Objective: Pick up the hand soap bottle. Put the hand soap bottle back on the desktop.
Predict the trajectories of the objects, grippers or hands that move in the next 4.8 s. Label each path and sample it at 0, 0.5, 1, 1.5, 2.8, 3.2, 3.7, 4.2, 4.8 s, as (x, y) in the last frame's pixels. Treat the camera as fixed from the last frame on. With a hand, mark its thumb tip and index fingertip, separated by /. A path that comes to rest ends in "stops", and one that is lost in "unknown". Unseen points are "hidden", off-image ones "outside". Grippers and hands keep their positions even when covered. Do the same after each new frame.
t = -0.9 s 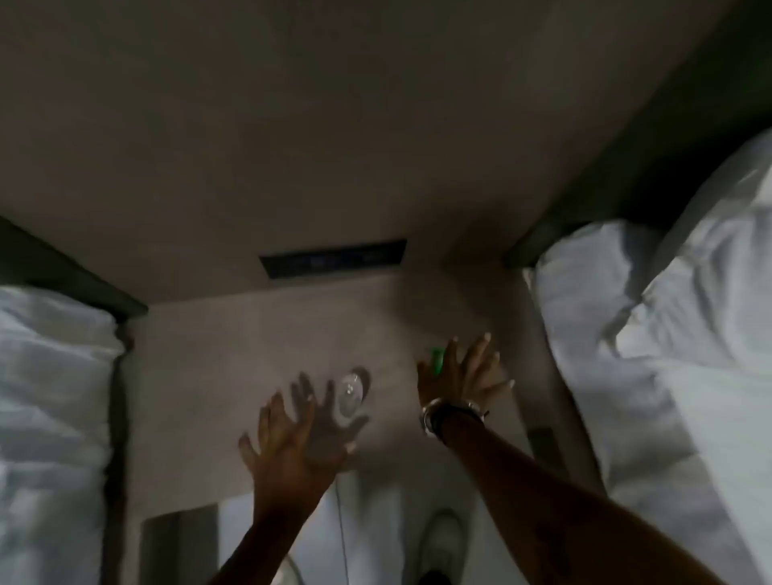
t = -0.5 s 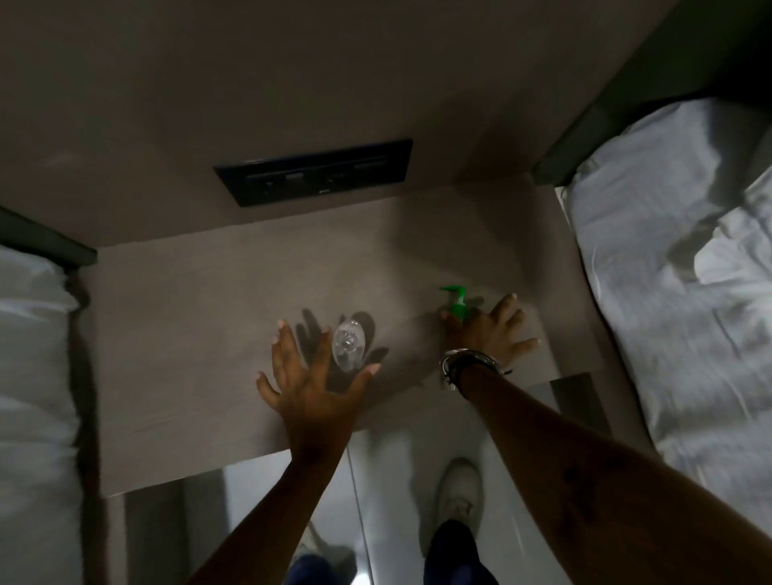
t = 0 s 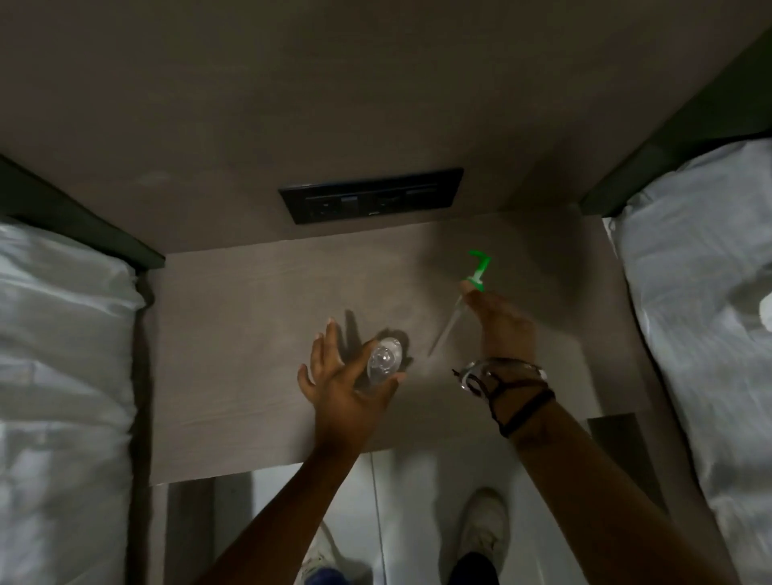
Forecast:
clear plastic soap bottle: (384, 361) (392, 365) (390, 369) (396, 370) (398, 369) (390, 367) (391, 362) (393, 365) (388, 368)
green pump cap with tube: (476, 274) (426, 307) (390, 360) (394, 358) (395, 363) (397, 356) (402, 351) (400, 353) (406, 364)
left hand: (403, 375)/(377, 342) (409, 382)/(393, 339) (402, 379)/(394, 344) (393, 384)/(393, 347) (401, 388)/(406, 349) (394, 392)/(397, 343) (394, 391)/(402, 336) (392, 389)/(399, 338) (396, 388)/(410, 347)
right hand: (461, 288)/(462, 284) (418, 324)/(423, 301) (389, 379)/(405, 332) (378, 389)/(403, 332) (397, 380)/(393, 344) (385, 377)/(390, 347) (385, 369)/(398, 351) (391, 372)/(399, 343) (386, 369)/(407, 332)

